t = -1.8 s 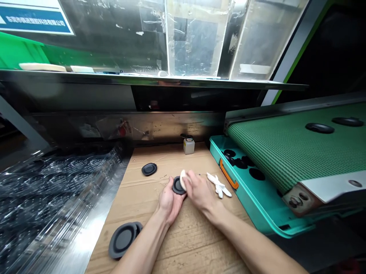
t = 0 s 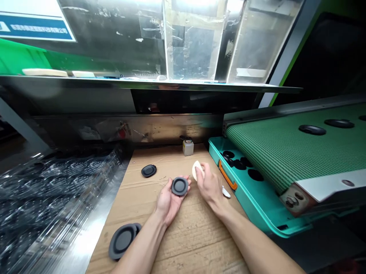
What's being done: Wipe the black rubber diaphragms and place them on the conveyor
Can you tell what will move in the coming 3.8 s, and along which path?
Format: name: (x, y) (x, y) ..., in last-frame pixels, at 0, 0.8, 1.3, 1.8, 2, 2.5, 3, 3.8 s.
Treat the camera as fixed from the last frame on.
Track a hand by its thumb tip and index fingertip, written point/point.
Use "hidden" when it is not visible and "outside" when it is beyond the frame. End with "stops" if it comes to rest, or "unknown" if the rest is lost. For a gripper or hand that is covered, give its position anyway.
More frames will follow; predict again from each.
black rubber diaphragm: (180, 186) (180, 189) (182, 188) (180, 186) (181, 187) (176, 191) (176, 186) (171, 186)
cream sponge pad: (197, 170) (190, 170) (191, 186) (185, 188) (189, 195) (182, 189) (195, 175) (190, 186)
left hand: (173, 179)/(182, 177) (174, 179)/(182, 177) (177, 179)/(183, 177) (178, 179)/(184, 177) (178, 179)/(185, 178) (177, 179)/(184, 177) (169, 180)/(178, 177) (159, 176)/(178, 177)
right hand: (198, 168)/(200, 165) (191, 174)/(193, 167) (191, 181)/(189, 181) (186, 183)/(186, 185) (189, 189)/(187, 191) (186, 181)/(187, 179) (197, 172)/(197, 172) (189, 185)/(191, 185)

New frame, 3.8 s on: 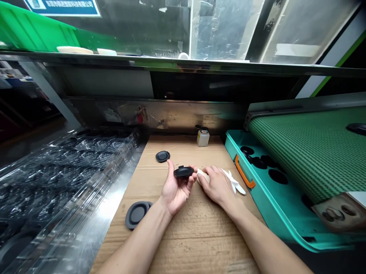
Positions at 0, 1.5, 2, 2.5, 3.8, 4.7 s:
black rubber diaphragm: (184, 172) (198, 193) (199, 193) (190, 180) (186, 170) (195, 179)
cream sponge pad: (202, 176) hidden hidden (205, 183) (197, 170) hidden
white cloth: (234, 183) (199, 174) (199, 176) (218, 177) (227, 185) (227, 185)
left hand: (172, 161)/(192, 165) (198, 169)/(204, 189) (197, 168)/(205, 190) (183, 162)/(197, 173) (177, 164)/(184, 161) (206, 188)/(184, 154)
right hand: (201, 174)/(203, 174) (198, 180)/(201, 186) (201, 182)/(204, 188) (216, 171)/(217, 174) (197, 174)/(195, 168) (201, 183)/(195, 173)

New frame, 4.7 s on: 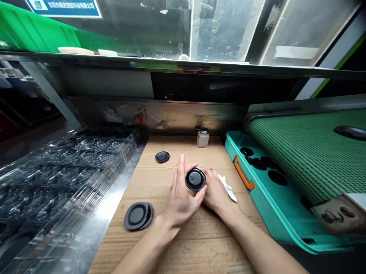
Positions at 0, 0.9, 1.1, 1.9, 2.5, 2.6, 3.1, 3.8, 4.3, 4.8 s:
black rubber diaphragm: (195, 180) (122, 222) (132, 217) (139, 217) (145, 192) (142, 190) (141, 191) stops
black rubber diaphragm: (352, 132) (352, 132) (352, 132) (352, 132) (352, 132) (352, 132) outside (195, 164) (180, 173) (185, 171)
cream sponge pad: hidden (198, 177) (199, 178) (198, 177) (198, 178) (196, 176) (198, 173) (202, 168) (187, 174) (183, 176)
stack of black rubber diaphragms: (138, 216) (138, 216) (138, 216) (145, 220) (147, 194) (144, 193) stops
left hand: (206, 189)/(184, 155) (130, 208)/(135, 204) (142, 215)/(143, 200) (148, 235)/(158, 208) (150, 199)/(155, 186) (152, 195)/(155, 177) outside/(335, 120) (203, 162)/(199, 157) (179, 161)/(191, 163) (183, 165)/(192, 162)

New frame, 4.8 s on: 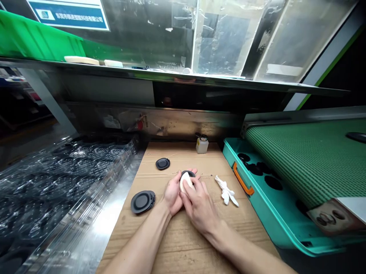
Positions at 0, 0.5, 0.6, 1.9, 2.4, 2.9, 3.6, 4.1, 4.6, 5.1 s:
cream sponge pad: (186, 182) (192, 171) (198, 167) (193, 174) (195, 181) (204, 187) (193, 175) (192, 173) (192, 172) (195, 173)
right hand: (189, 184)/(185, 173) (191, 183)/(189, 172) (195, 178)/(195, 167) (195, 174)/(196, 173) (197, 176)/(198, 177) (198, 181)/(198, 183) (196, 172)/(198, 174) (195, 171)/(197, 171) (193, 175)/(196, 165) (198, 173)/(199, 164)

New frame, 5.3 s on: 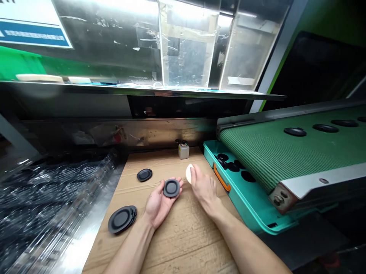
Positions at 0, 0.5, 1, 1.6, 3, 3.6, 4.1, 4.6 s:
cream sponge pad: (190, 174) (180, 186) (184, 176) (185, 189) (183, 205) stops
white cloth: (205, 194) (205, 194) hidden hidden (174, 185) (178, 177) (181, 181) (195, 183)
left hand: (167, 181)/(175, 179) (163, 183)/(170, 178) (170, 183)/(177, 181) (172, 183)/(176, 181) (168, 181)/(173, 176) (172, 182)/(177, 178) (162, 181)/(168, 177) (159, 181)/(166, 175)
right hand: (192, 171)/(194, 168) (182, 184)/(183, 184) (183, 179)/(185, 178) (185, 184)/(186, 186) (177, 189)/(173, 189) (180, 183)/(179, 184) (184, 185)/(184, 186) (181, 211)/(181, 199)

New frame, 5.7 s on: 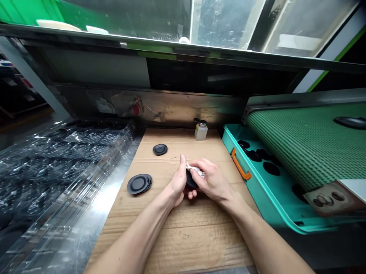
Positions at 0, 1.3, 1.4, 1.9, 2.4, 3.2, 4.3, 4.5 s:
black rubber diaphragm: (192, 179) (186, 174) (183, 171) (183, 172) (183, 173) (184, 172) (191, 178) (191, 178)
white cloth: (195, 170) (204, 165) (208, 165) (206, 158) (203, 120) (196, 123) (195, 169) (194, 170)
left hand: (185, 156)/(203, 176) (179, 156)/(196, 174) (175, 156)/(193, 170) (174, 154)/(193, 169) (174, 154)/(191, 170) (174, 154)/(193, 170) (187, 158)/(197, 179) (187, 157)/(197, 178)
right hand: (194, 170)/(189, 167) (204, 163)/(205, 169) (206, 158)/(207, 164) (205, 152)/(204, 154) (205, 121)/(204, 121) (199, 126)/(197, 128) (193, 171)/(193, 174) (193, 170)/(192, 173)

